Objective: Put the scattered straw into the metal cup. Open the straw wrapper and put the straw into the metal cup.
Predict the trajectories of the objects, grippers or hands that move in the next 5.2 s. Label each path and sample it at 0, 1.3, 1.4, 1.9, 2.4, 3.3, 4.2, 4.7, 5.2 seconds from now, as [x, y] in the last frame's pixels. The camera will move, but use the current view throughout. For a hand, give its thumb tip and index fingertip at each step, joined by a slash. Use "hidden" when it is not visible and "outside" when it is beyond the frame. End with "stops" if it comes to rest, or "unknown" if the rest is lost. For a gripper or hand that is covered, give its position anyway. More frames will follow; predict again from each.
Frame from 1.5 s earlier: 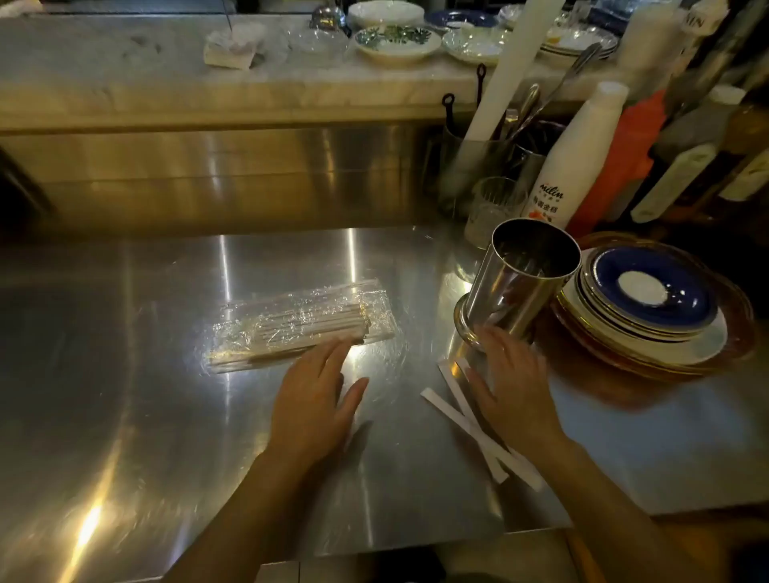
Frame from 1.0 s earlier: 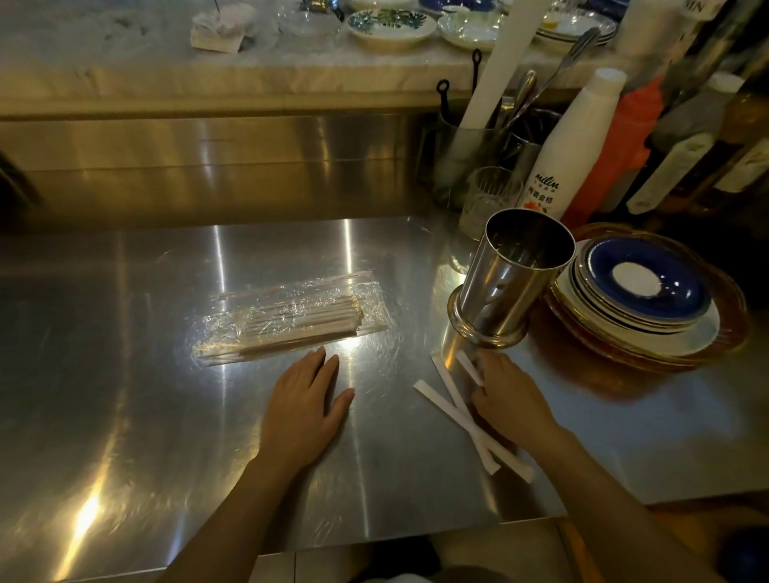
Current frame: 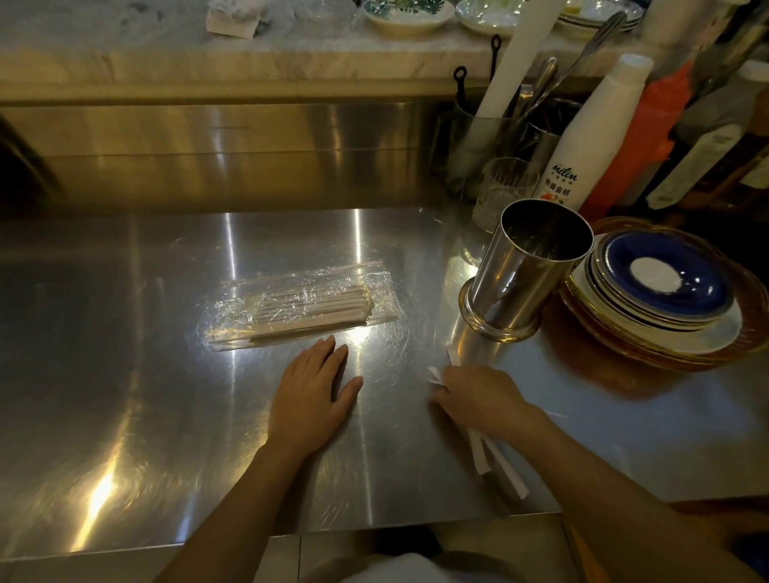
white paper-wrapped straw: [487, 441] [530, 236] [524, 243] hidden hidden hidden hidden hidden hidden
white paper-wrapped straw: [471, 430] [471, 430] [471, 430] [471, 430] [477, 407] [529, 207] hidden hidden hidden
bundle of paper-wrapped straws: [296, 314] [296, 314] [296, 314] [296, 314] [296, 314] [296, 314] [296, 314] [309, 314] [333, 326]
transparent plastic wrapper: [304, 305] [304, 305] [304, 305] [304, 305] [304, 305] [304, 305] [304, 305] [311, 308] [325, 309]
left hand: [360, 375]/[343, 343] [358, 376]/[342, 345] [360, 375]/[343, 344] [358, 377]/[343, 346] [359, 375]/[344, 343] [357, 376]/[344, 343] [305, 297]/[302, 278] [314, 326]/[296, 285] [320, 339]/[319, 324]
right hand: [431, 380]/[443, 387] [530, 242]/[534, 240] [527, 222]/[531, 216] [441, 327]/[449, 338] [443, 372]/[453, 370] [535, 228]/[548, 225] [357, 267]/[357, 261] [345, 315]/[337, 292] [355, 312]/[357, 273]

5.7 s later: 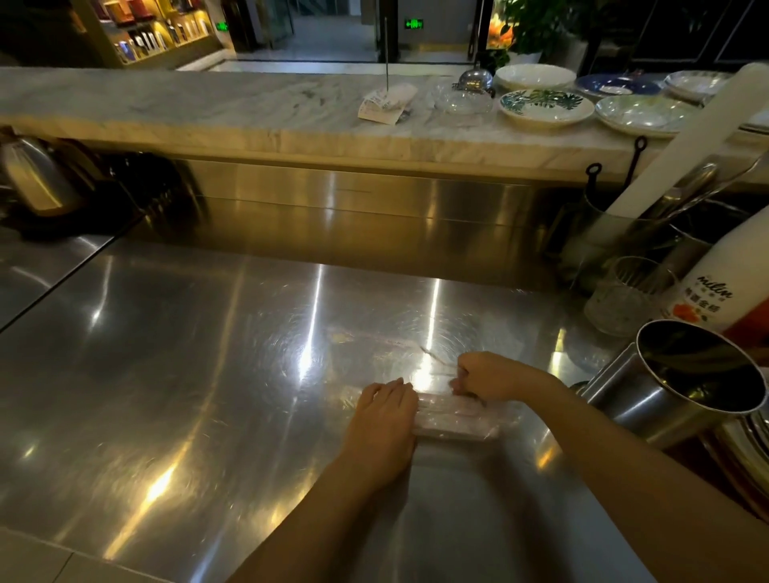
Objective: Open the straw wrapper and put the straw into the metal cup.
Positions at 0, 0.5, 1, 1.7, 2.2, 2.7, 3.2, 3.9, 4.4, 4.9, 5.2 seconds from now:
bundle of paper-wrapped straws: [427, 415] [428, 424] [436, 434] [432, 454] [419, 461] [415, 464] [416, 484] [429, 476] [512, 397] [551, 383] [532, 348]
transparent plastic wrapper: [418, 385] [416, 385] [418, 359] [416, 354] [412, 340] [411, 335] [417, 364] [403, 341] [418, 280] [414, 284] [427, 262]
left hand: [407, 430]/[411, 407] [439, 433]/[434, 409] [439, 456]/[434, 411] [432, 472]/[430, 451] [410, 477]/[421, 450] [434, 405]/[438, 370] [498, 283]/[505, 222] [522, 240]/[524, 197] [506, 128]/[509, 109] [542, 213]/[531, 213] [516, 166]/[504, 174]
right hand: [450, 381]/[466, 385] [440, 385]/[450, 387] [456, 337]/[458, 356] [457, 300]/[466, 318] [458, 277]/[465, 298] [454, 291]/[464, 300] [464, 295]/[486, 287] [506, 268]/[504, 261] [536, 293]/[531, 292] [541, 278]/[539, 273] [561, 292]/[561, 289]

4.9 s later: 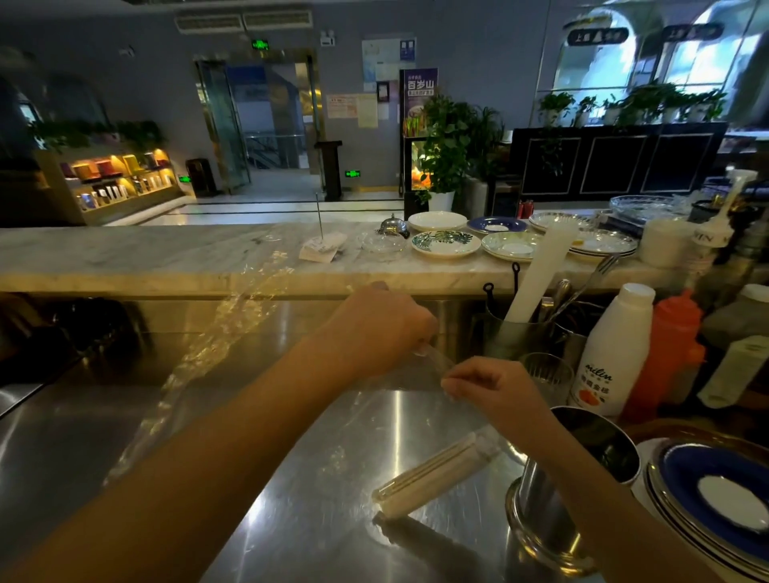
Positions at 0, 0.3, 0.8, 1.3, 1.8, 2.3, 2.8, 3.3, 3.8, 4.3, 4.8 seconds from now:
bundle of paper-wrapped straws: [435, 475] [418, 449] [453, 450] [442, 462] [445, 459] [478, 427] [469, 446] [417, 470] [423, 489] [417, 430] [457, 366]
transparent plastic wrapper: [336, 403] [346, 383] [334, 407] [338, 450] [345, 452] [365, 414] [360, 412] [353, 412] [362, 433] [353, 332] [413, 249]
left hand: [431, 334]/[425, 334] [403, 303]/[398, 309] [333, 334]/[339, 340] [324, 359]/[328, 362] [401, 382]/[404, 358] [340, 368]/[344, 367] [317, 356]/[318, 357] [308, 350]/[307, 349] [414, 385]/[405, 362] [440, 256]/[435, 262] [482, 134]/[469, 136]
right hand: [445, 383]/[440, 380] [465, 393]/[461, 391] [470, 369]/[472, 371] [471, 379]/[470, 380] [468, 382]/[472, 367] [491, 347]/[487, 347] [492, 353]/[487, 351] [491, 350]/[488, 349] [486, 377]/[483, 375] [510, 370]/[508, 370] [555, 381]/[552, 372]

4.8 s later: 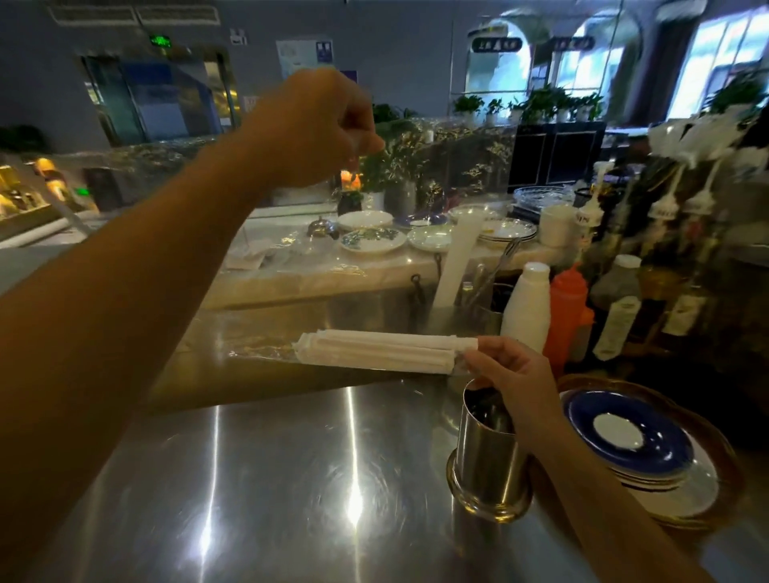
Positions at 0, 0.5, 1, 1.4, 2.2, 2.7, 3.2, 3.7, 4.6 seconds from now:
bundle of paper-wrapped straws: [382, 351] [508, 354] [712, 414] outside [762, 392] [637, 396] [570, 403] [566, 402] [554, 384]
transparent plastic wrapper: [330, 246] [445, 252] [655, 273] [739, 285] [655, 271] [614, 268] [607, 264] [622, 268] [588, 259]
left hand: [378, 137]/[368, 139] [504, 120]/[488, 123] outside/[737, 123] outside [633, 150]/[622, 160] [572, 179]/[567, 185] [559, 182]/[559, 189] [566, 189]/[552, 199] [475, 223]/[479, 226]
right hand: [470, 353]/[467, 345] [622, 351]/[614, 351] outside outside outside outside outside [756, 377]/[740, 367] [764, 308]/[761, 307]

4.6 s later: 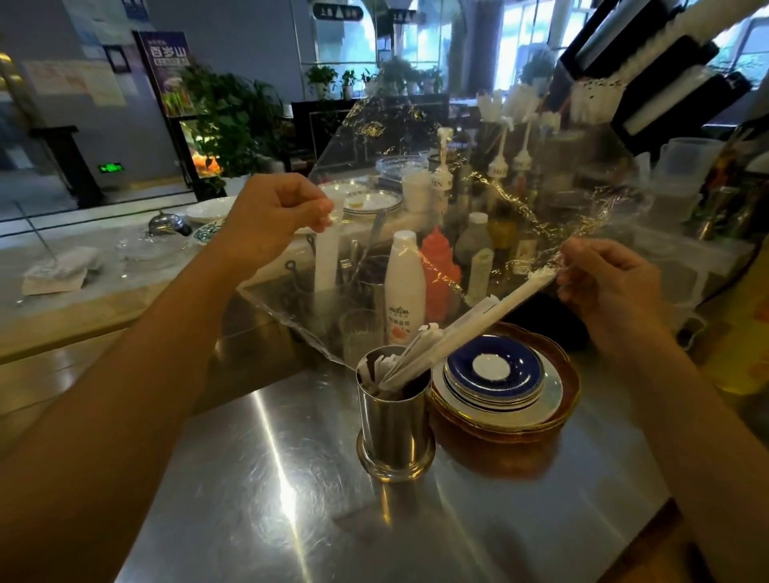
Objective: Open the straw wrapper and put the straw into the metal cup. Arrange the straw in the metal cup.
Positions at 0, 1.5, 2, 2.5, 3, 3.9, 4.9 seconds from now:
bundle of paper-wrapped straws: [433, 344] [390, 374] [390, 374] [390, 374] [390, 374] [390, 374] [385, 368]
transparent plastic wrapper: [439, 222] [320, 203] [315, 196] [296, 171] [190, 328] outside [192, 566]
left hand: [329, 199]/[334, 201] [228, 250]/[236, 255] [217, 218]/[223, 222] [193, 188]/[198, 189] [79, 321]/[86, 326] outside [394, 386]/[370, 344]
right hand: [569, 244]/[567, 244] [454, 165]/[457, 175] [457, 137]/[460, 152] [453, 53]/[455, 93] [327, 210]/[343, 234] [269, 465]/[282, 468] [382, 375]/[384, 340]

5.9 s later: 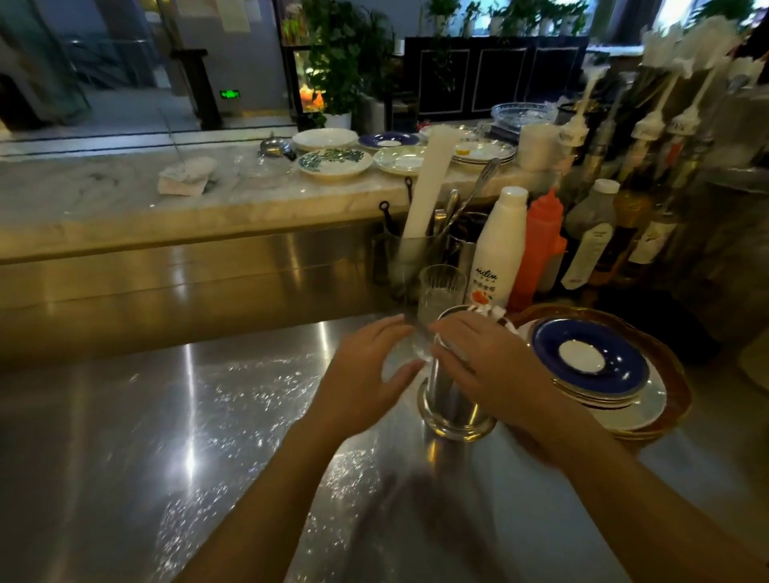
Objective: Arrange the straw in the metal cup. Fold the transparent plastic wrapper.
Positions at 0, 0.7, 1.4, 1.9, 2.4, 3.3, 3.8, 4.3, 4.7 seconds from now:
bundle of paper-wrapped straws: [485, 317] [480, 334] stops
transparent plastic wrapper: [270, 463] [270, 463] [278, 499] [269, 476] [259, 462] [228, 475] [198, 466] [214, 439] [217, 433]
left hand: [423, 360]/[415, 321] [199, 494]/[184, 491] [224, 476]/[220, 476] [188, 471]/[208, 455] [188, 471]/[186, 472] [202, 437]/[218, 386] [150, 376]/[187, 354] [240, 430]/[240, 425] [227, 441]/[226, 432]
right hand: [429, 345]/[427, 332] [350, 434]/[360, 421] [378, 419]/[372, 412] [390, 409]/[378, 408] [387, 402]/[379, 410] [364, 390]/[354, 367] [337, 393]/[331, 389] [332, 386]/[327, 382] [337, 400]/[331, 395]

